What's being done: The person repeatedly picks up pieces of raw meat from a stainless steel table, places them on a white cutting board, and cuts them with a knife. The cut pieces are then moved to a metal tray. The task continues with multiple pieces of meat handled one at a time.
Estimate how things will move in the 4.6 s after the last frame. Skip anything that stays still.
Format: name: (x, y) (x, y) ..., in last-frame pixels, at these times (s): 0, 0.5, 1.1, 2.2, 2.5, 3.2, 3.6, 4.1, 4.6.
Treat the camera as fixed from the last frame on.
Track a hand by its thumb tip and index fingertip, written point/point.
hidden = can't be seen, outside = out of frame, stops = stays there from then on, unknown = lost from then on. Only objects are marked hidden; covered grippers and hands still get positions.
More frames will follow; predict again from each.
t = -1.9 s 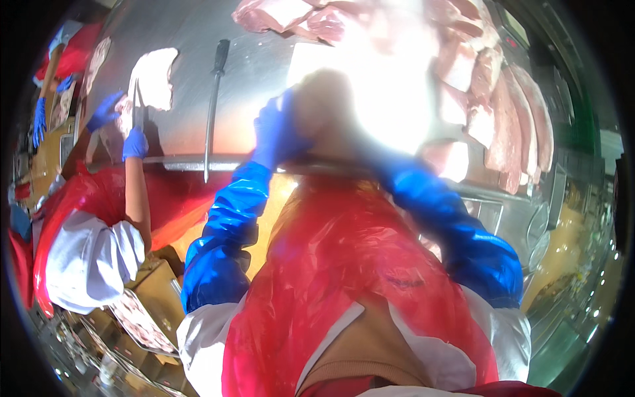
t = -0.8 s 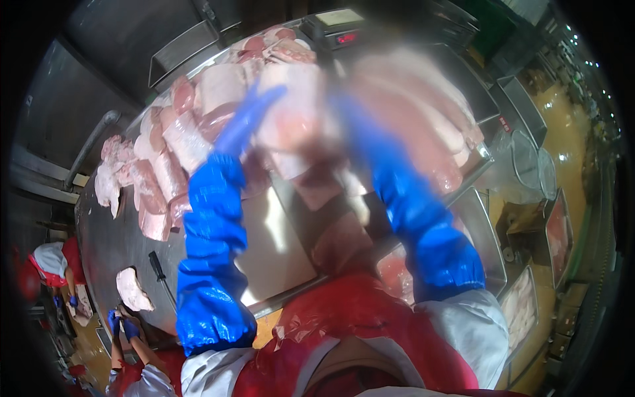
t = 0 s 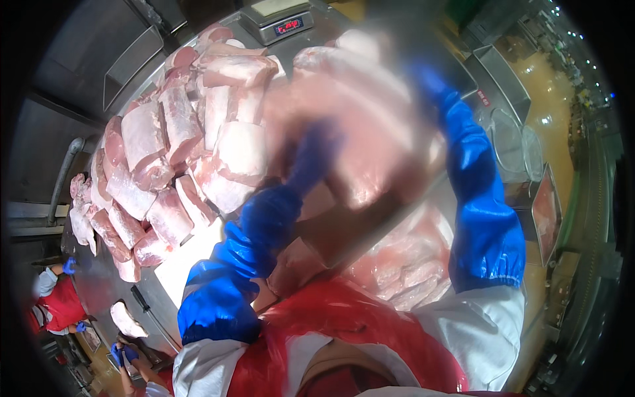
large black-handled butcher knife: hidden (343, 76) (224, 270) hidden hidden (266, 245) (339, 211) (264, 236) (212, 304)
long pork loin: (352, 79) (327, 120) (228, 290) (225, 282) (225, 285) (207, 279) (206, 293) (208, 308) (208, 307)
cut pork loin portion: hidden hidden hidden hidden hidden (254, 245) (298, 210) hidden hidden
left hand: (330, 129)/(330, 122) (313, 107)/(326, 105) (204, 324)/(202, 298) (233, 314)/(197, 295) (231, 314)/(196, 294) (236, 258)/(236, 240) (227, 291)/(190, 276) (212, 318)/(181, 304) (219, 319)/(183, 307)
right hand: (400, 63)/(395, 72) (349, 100)/(341, 100) (243, 296)/(243, 295) (244, 295)/(252, 287) (241, 284)/(246, 277) (263, 261)/(261, 250) (330, 213)/(329, 208) (271, 265)/(281, 255) (238, 320)/(236, 312)

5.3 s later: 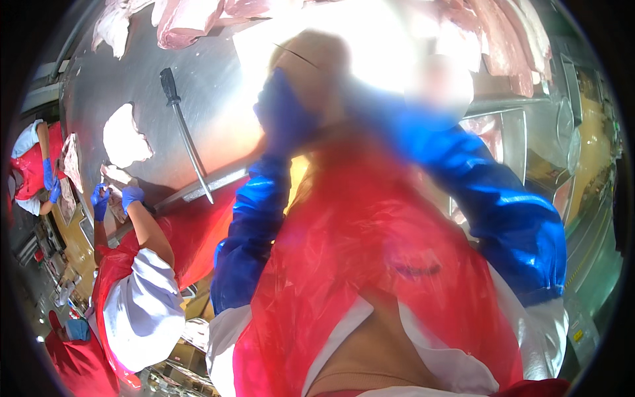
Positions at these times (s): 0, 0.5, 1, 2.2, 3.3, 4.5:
large black-handled butcher knife: (332, 79) (364, 60) (393, 44) outside (302, 42) (474, 47)
long pork loin: (308, 87) (312, 90) (346, 50) hidden hidden hidden
left hand: (317, 106)/(279, 69) (262, 79)/(253, 64) (334, 49)/(335, 46) (264, 124)/(250, 118) (248, 146)/(244, 147) (372, 82)/(371, 78)
right hand: (348, 96)/(339, 83) (388, 134)/(388, 125) (394, 71)/(390, 65) outside (308, 53)/(315, 61) (463, 71)/(456, 66)

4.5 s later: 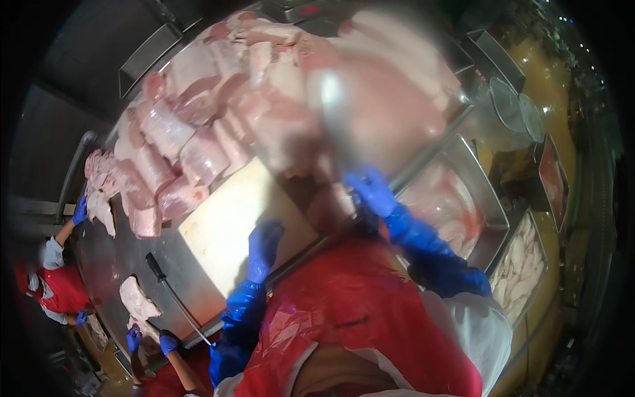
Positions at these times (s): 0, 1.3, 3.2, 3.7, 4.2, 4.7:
large black-handled butcher knife: (343, 149) (411, 96) hidden (243, 189) (216, 164) (222, 166)
long pork loin: (372, 104) (387, 70) (294, 198) (218, 236) (208, 231) (208, 244)
left hand: (271, 238)/(272, 232) (374, 114)/(384, 117) (302, 214)/(311, 212) (206, 220)/(208, 204) (234, 234)/(194, 223) (244, 273)/(213, 245)
right hand: (339, 187)/(336, 181) (414, 103)/(408, 98) (330, 172)/(323, 170) (254, 222)/(251, 215) (220, 180)/(220, 177) (232, 182)/(231, 177)

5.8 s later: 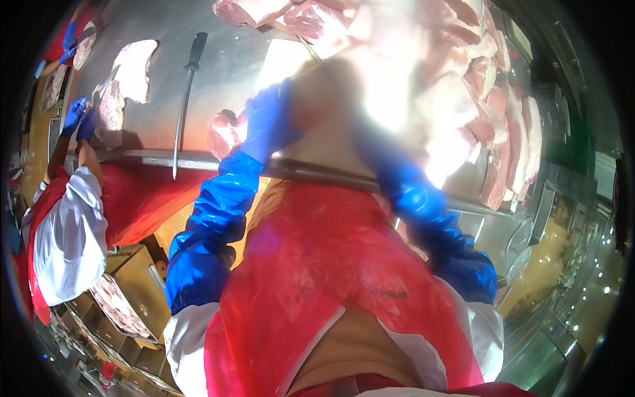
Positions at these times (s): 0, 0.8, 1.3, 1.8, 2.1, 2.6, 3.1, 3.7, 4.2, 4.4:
large black-handled butcher knife: (334, 87) hidden hidden (420, 116) (484, 112) (489, 105) (364, 117) hidden hidden hidden
long pork loin: (298, 109) (298, 111) (305, 109) (272, 106) (272, 106) (263, 125) (277, 118) (278, 126) (313, 115) (310, 110)
cut pork loin portion: hidden hidden hidden (403, 107) (466, 82) (443, 106) stops
left hand: (301, 131)/(289, 78) (308, 135)/(299, 84) (309, 127)/(299, 79) (346, 69)/(350, 67) (450, 71)/(459, 61) (294, 141)/(292, 87) (270, 145)/(250, 113) (291, 143)/(287, 105) (304, 146)/(297, 106) (300, 144)/(298, 107)
right hand: (355, 122)/(357, 112) (355, 135)/(352, 124) (367, 169)/(368, 161) (404, 131)/(403, 121) (471, 103)/(478, 90) (486, 109)/(486, 101) (361, 144)/(365, 143) (338, 173)/(342, 159) (345, 144)/(349, 127) (361, 161)/(368, 149)

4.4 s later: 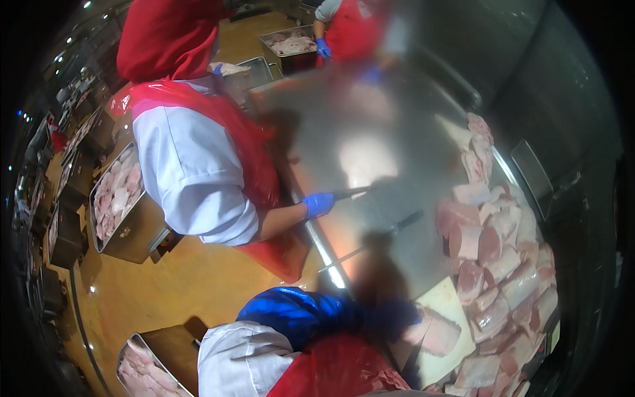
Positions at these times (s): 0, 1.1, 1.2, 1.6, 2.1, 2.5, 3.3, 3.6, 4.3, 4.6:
large black-handled butcher knife: hidden (423, 325) (423, 325) (424, 328) hidden hidden (436, 362) (455, 359) (516, 392) (519, 379)
long pork loin: (422, 328) (419, 327) (419, 329) (417, 327) (417, 326) (402, 319) (464, 300) hidden hidden hidden
short pork loin portion: hidden hidden hidden hidden hidden (440, 333) (440, 333) (442, 337) (512, 346) (513, 341)
left hand: (396, 339)/(420, 322) (396, 342)/(416, 329) (396, 342)/(416, 329) (397, 343)/(418, 327) (394, 340)/(419, 321) (396, 340)/(418, 317) (450, 303)/(460, 292) (445, 296)/(444, 305) (501, 367)/(523, 340) (491, 341)/(499, 311)
right hand: (402, 371)/(410, 367) (405, 352)/(413, 348) (404, 353)/(413, 350) (404, 357)/(412, 354) (403, 368)/(413, 363) (400, 359)/(408, 354) (425, 363)/(429, 360) (440, 357)/(445, 352) (508, 392)/(516, 384) (522, 376)/(520, 367)

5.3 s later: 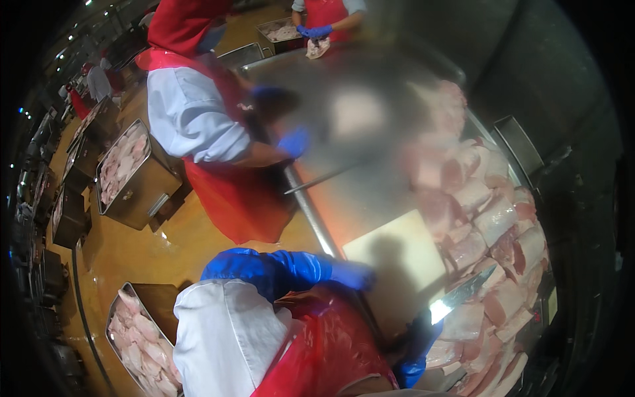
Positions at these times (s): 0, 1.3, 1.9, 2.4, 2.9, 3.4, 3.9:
large black-handled butcher knife: (443, 306) (430, 292) (430, 361) outside outside outside (482, 350)
long fat-covered pork loin: hidden hidden hidden outside outside (486, 390) (483, 319)
left hand: (372, 291)/(376, 281) (360, 272)/(364, 268) (376, 314)/(379, 314) (396, 340)/(388, 340) outside/(446, 396) (479, 384)/(479, 370) (477, 324)/(493, 308)
right hand: (426, 312)/(428, 312) (418, 292)/(421, 290) (414, 358)/(408, 358) outside outside outside/(471, 393) (465, 350)/(465, 342)

